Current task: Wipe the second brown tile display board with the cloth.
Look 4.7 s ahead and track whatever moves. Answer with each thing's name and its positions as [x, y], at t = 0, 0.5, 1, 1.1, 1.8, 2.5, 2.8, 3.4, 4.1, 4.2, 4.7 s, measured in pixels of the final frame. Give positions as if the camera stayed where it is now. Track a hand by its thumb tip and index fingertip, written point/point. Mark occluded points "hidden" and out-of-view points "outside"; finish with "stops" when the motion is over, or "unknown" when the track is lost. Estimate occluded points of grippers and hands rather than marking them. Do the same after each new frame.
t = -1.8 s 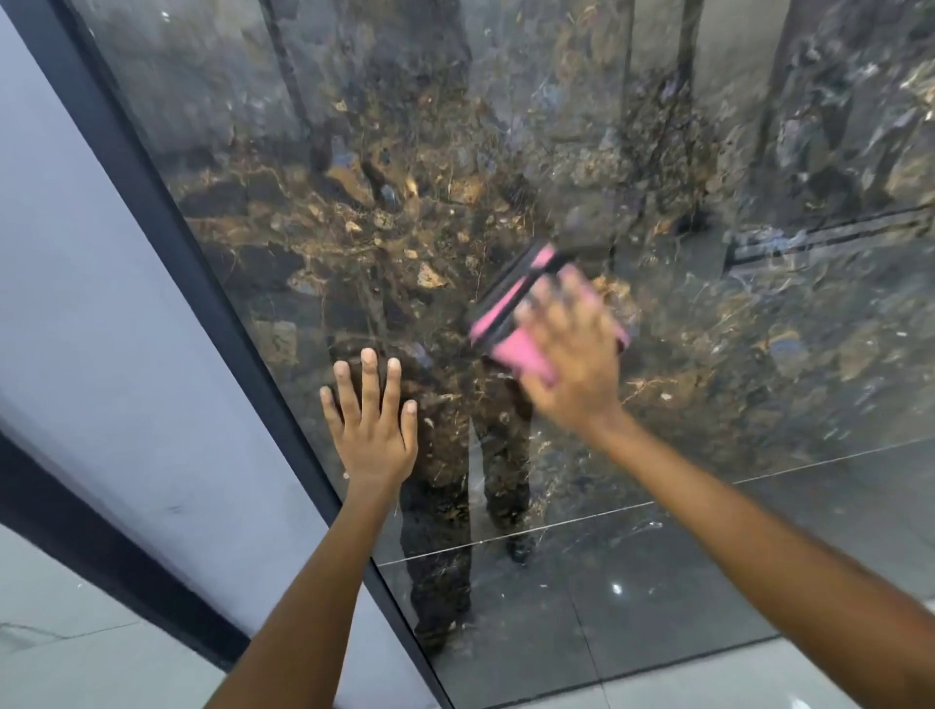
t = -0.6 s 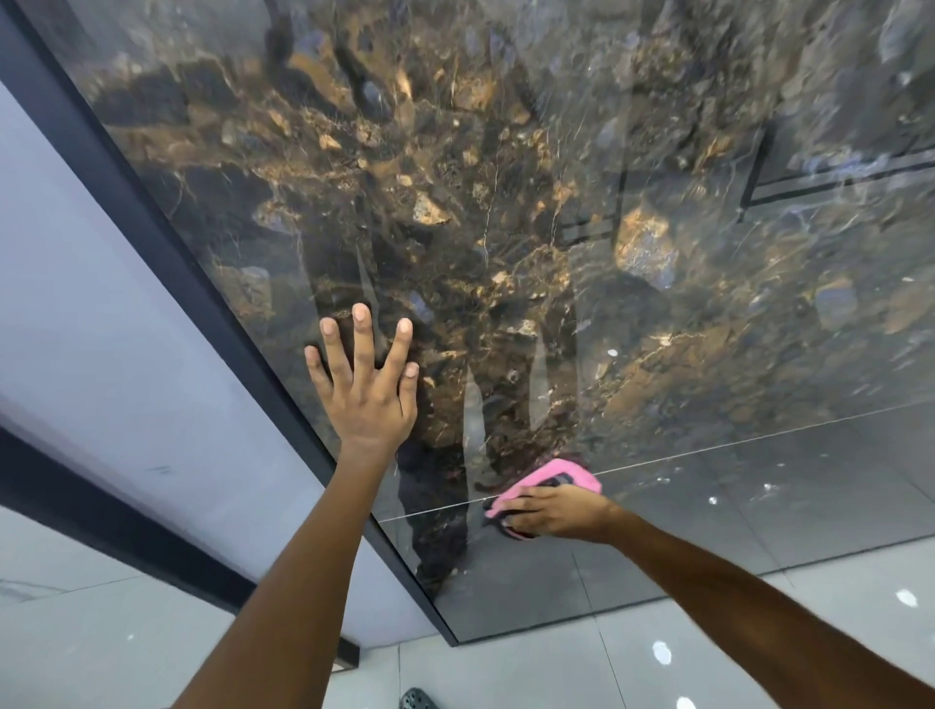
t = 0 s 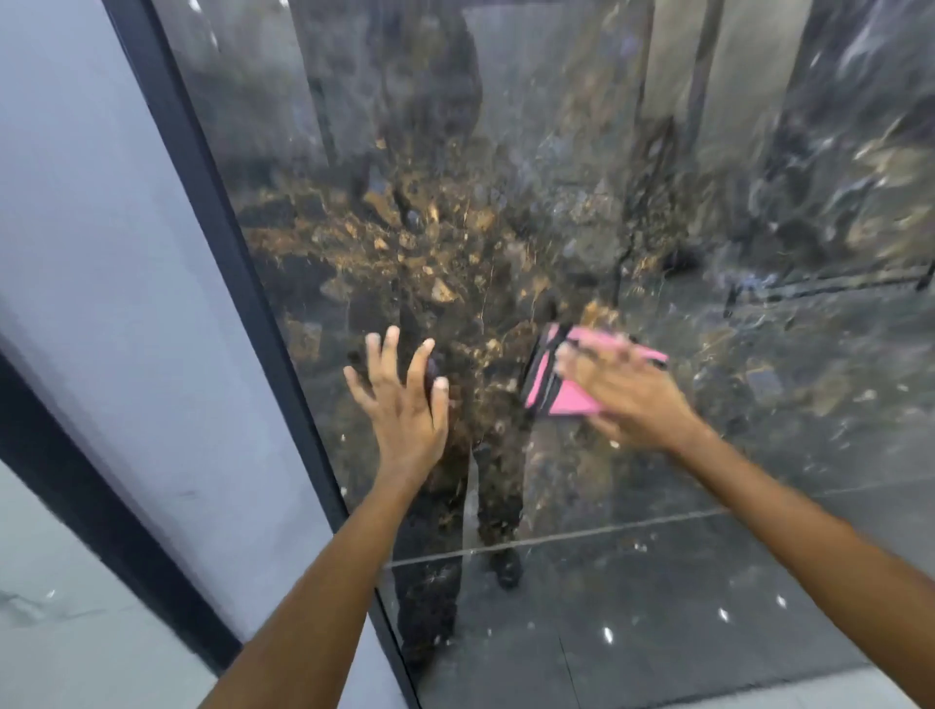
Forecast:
pink and grey cleaning cloth: [581, 371] [686, 56] outside outside [622, 166] [730, 32] [620, 318] [656, 335] [700, 189] [655, 228] [716, 264]
left hand: [437, 367]/[423, 333] outside outside outside outside [499, 184]/[462, 127] [500, 186]/[464, 133] [500, 198]/[466, 140] [512, 340]/[482, 299] [507, 347]/[481, 305] [508, 354]/[489, 313]
right hand: [587, 396]/[561, 348] [705, 99]/outside outside outside [635, 195]/[567, 160] [730, 91]/outside [626, 323]/[572, 315] [661, 345]/[617, 335] [682, 239]/[694, 179] [641, 258]/[642, 206] [690, 317]/[698, 275]

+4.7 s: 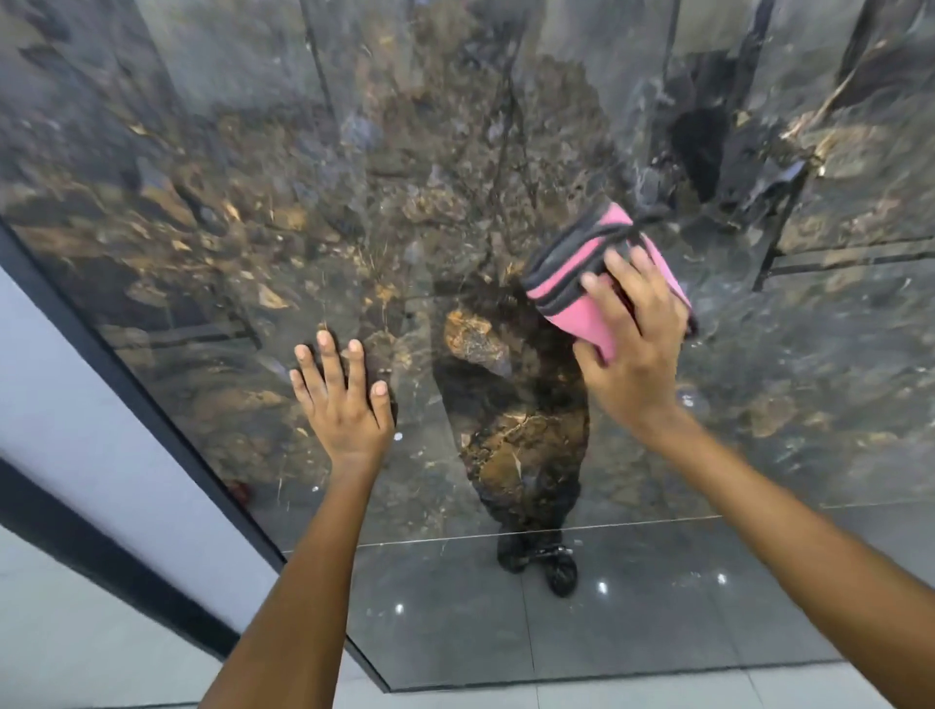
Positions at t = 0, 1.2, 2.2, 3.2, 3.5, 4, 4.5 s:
pink and grey cleaning cloth: [605, 281] [579, 501] [699, 45] outside [685, 185] [810, 118] [827, 172]
left hand: [371, 374]/[341, 330] [370, 377]/[341, 334] outside outside outside [551, 250]/[527, 183] [548, 265]/[527, 205]
right hand: [581, 339]/[575, 296] [593, 485]/[534, 486] [743, 57]/outside outside [681, 223]/[630, 167] [756, 224]/[783, 139] [796, 225]/[880, 136]

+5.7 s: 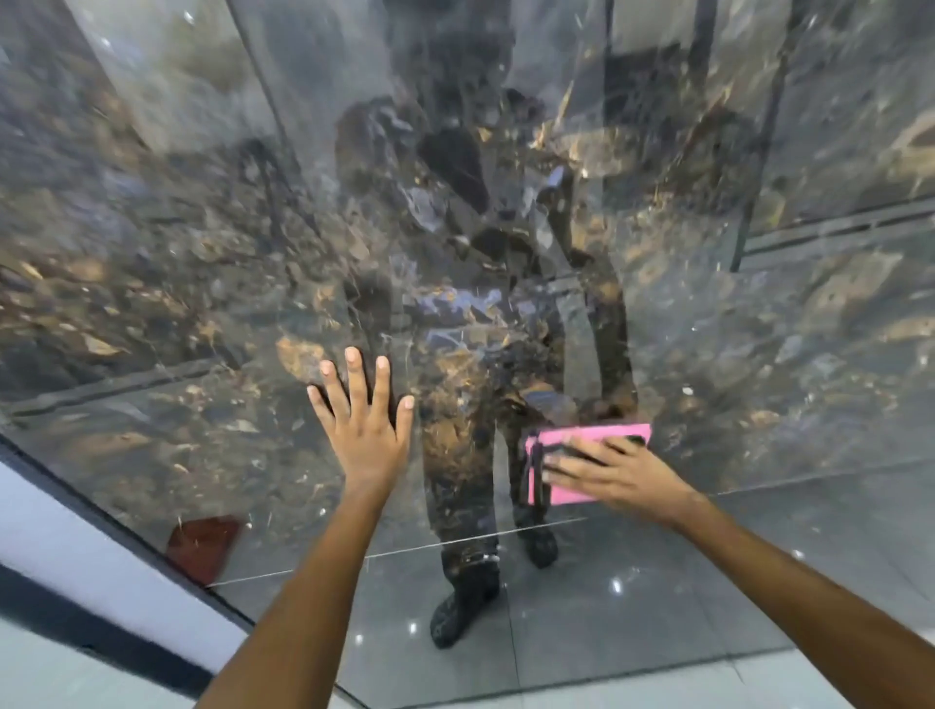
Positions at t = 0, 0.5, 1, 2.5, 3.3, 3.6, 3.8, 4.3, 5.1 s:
pink and grey cleaning cloth: [584, 462] [533, 507] [542, 550] [669, 131] outside [648, 116] outside outside [662, 311]
left hand: [403, 388]/[370, 346] [408, 399]/[379, 358] [398, 400]/[378, 359] [416, 1]/outside outside [403, 27]/outside [418, 37]/outside [416, 49]/outside [476, 231]/[436, 181]
right hand: [598, 462]/[543, 443] [563, 497]/[517, 488] [580, 570]/[516, 559] [714, 116]/[678, 27] outside [673, 145]/[600, 112] outside outside [667, 354]/[633, 325]

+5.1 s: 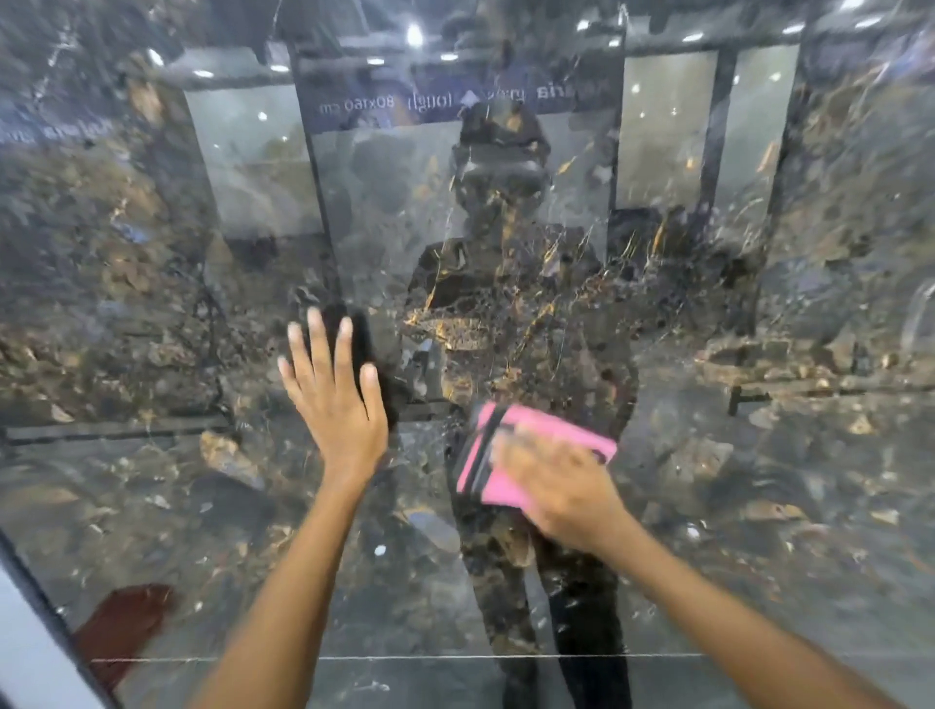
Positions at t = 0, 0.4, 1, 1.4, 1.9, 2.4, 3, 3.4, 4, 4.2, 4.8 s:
pink and grey cleaning cloth: [533, 458] [595, 320] [506, 359] [536, 500] [556, 476] [529, 526] [597, 555] [525, 661] [501, 655] [652, 667] [639, 558]
left hand: [363, 374]/[338, 333] [378, 467]/[354, 427] [380, 474]/[358, 434] [375, 471]/[357, 432] [378, 472]/[357, 432] [422, 525]/[397, 482] [430, 532]/[408, 496] stops
right hand: [540, 497]/[500, 466] [593, 370]/[607, 314] [501, 402]/[488, 367] [554, 506]/[518, 480] [553, 507]/[545, 464] [548, 528]/[504, 504] [621, 574]/[579, 537] [577, 686]/[511, 658] [545, 693]/[482, 668] outside/[598, 673] [631, 593]/[601, 540]

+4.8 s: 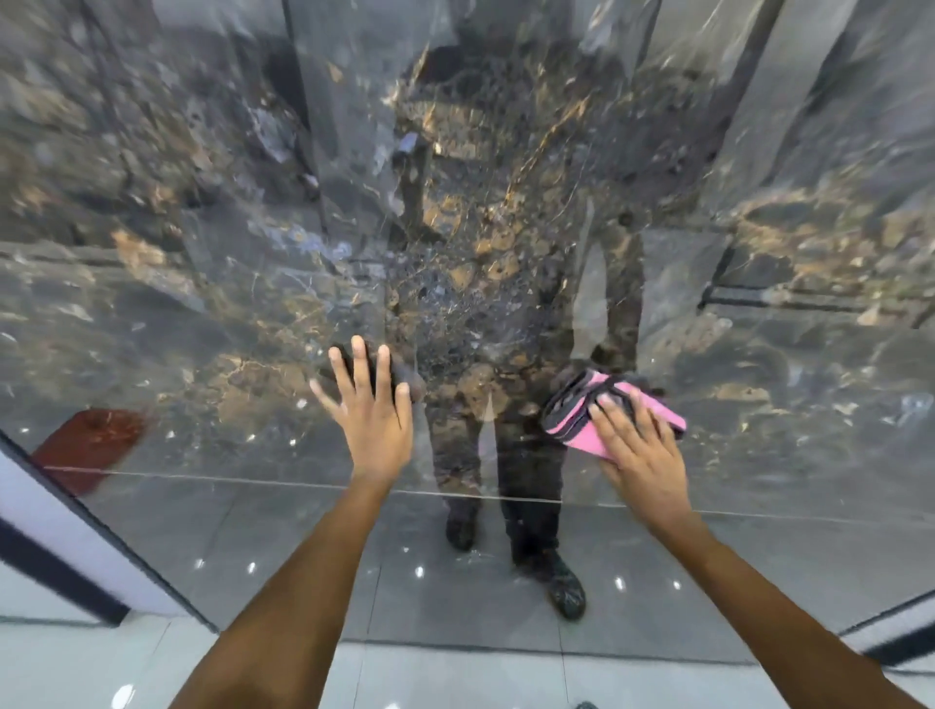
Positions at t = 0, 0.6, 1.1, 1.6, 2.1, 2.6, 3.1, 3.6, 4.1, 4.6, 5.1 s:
pink and grey cleaning cloth: [608, 414] [646, 154] outside outside outside outside outside [705, 305] [662, 400] [699, 436] [662, 448]
left hand: [404, 371]/[380, 330] [464, 35]/outside outside outside outside [543, 124]/[526, 33] [535, 279]/[519, 222] [546, 297]/[535, 240] [550, 309]/[533, 253] [567, 339]/[555, 288] [560, 343]/[557, 298]
right hand: [591, 443]/[574, 393] [621, 232]/[650, 141] [660, 46]/outside outside outside outside [871, 82]/outside [723, 306]/[703, 262] [663, 411]/[622, 391] [690, 450]/[681, 393] [675, 459]/[629, 429]

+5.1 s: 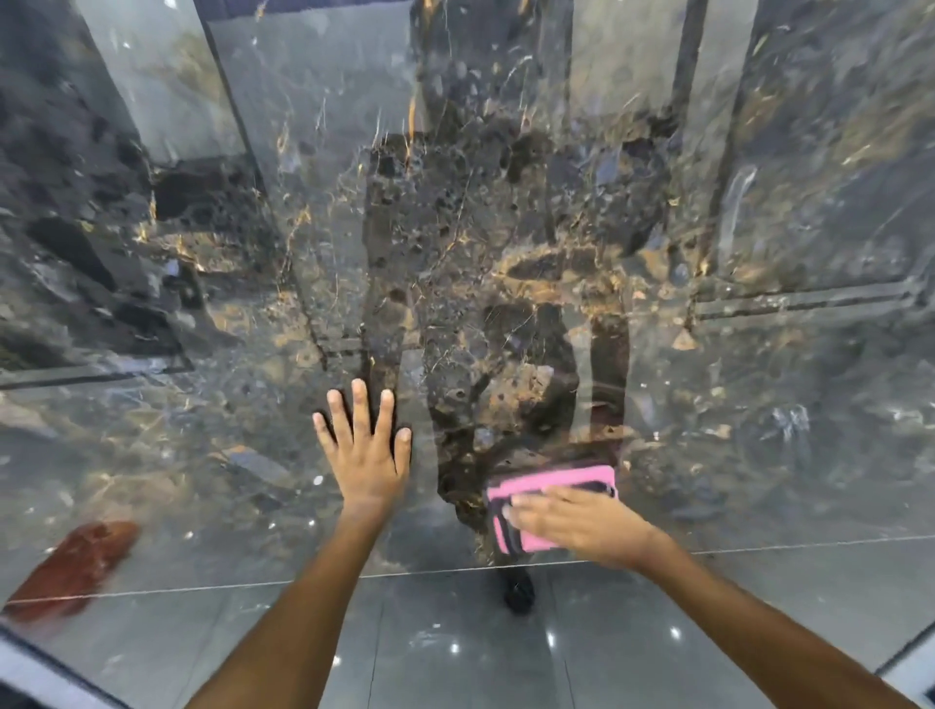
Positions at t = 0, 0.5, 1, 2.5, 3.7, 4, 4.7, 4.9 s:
pink and grey cleaning cloth: [551, 506] [489, 541] [594, 535] outside outside [733, 273] [756, 243] [695, 252]
left hand: [399, 420]/[377, 379] [398, 423]/[379, 382] [410, 428]/[380, 387] [410, 44]/outside [497, 105]/[457, 8] [558, 183]/[521, 103] [551, 205]/[511, 140] [549, 203]/[512, 142]
right hand: [575, 514]/[506, 492] [534, 559]/[475, 541] [629, 555]/[562, 538] outside outside [722, 301]/[705, 231] [747, 266]/[776, 190] [671, 320]/[661, 277]

